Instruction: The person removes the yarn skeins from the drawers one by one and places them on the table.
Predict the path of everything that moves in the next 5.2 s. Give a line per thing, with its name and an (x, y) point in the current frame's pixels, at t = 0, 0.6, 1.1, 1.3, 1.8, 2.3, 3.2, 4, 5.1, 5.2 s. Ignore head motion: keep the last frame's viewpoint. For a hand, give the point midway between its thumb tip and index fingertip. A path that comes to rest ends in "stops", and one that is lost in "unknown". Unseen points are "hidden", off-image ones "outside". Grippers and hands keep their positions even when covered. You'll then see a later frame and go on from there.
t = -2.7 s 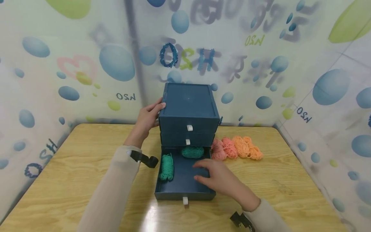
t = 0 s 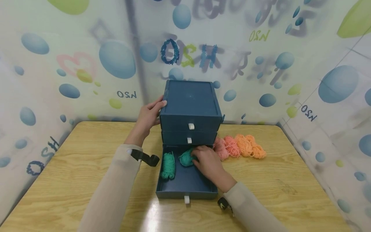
teal yarn skein: (188, 157) (188, 157) (201, 154) (211, 151) (242, 143) (257, 135) (264, 145) stops
right hand: (189, 159) (190, 156) (205, 154) (216, 152) (246, 143) (260, 135) (264, 142) (261, 140) (188, 162) (183, 162)

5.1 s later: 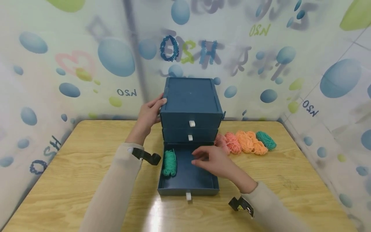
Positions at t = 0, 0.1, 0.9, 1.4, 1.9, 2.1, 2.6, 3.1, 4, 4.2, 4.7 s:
teal yarn skein: (170, 162) (170, 162) (170, 162) (170, 165) (169, 166) (170, 165) (188, 158) (220, 151) (280, 128) (283, 130) (279, 137)
right hand: (189, 160) (184, 160) (169, 160) (167, 164) (169, 164) (170, 163) (189, 157) (223, 150) (280, 127) (281, 129) (278, 134)

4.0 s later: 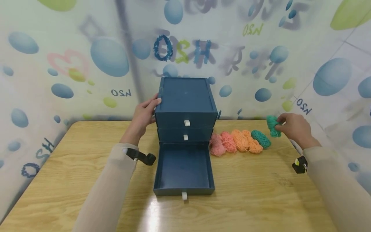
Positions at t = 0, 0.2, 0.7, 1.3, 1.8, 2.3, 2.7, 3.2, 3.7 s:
teal yarn skein: (274, 126) (277, 128) (273, 135) (269, 136) stops
dark blue drawer with white pull tab: (184, 171) (184, 171) (184, 171) (184, 171) (184, 171) (184, 171) (184, 171) (185, 171) (186, 156)
right hand: (274, 126) (276, 127) (273, 133) (269, 132) (253, 144) (216, 180) (197, 205) (185, 203) (186, 183)

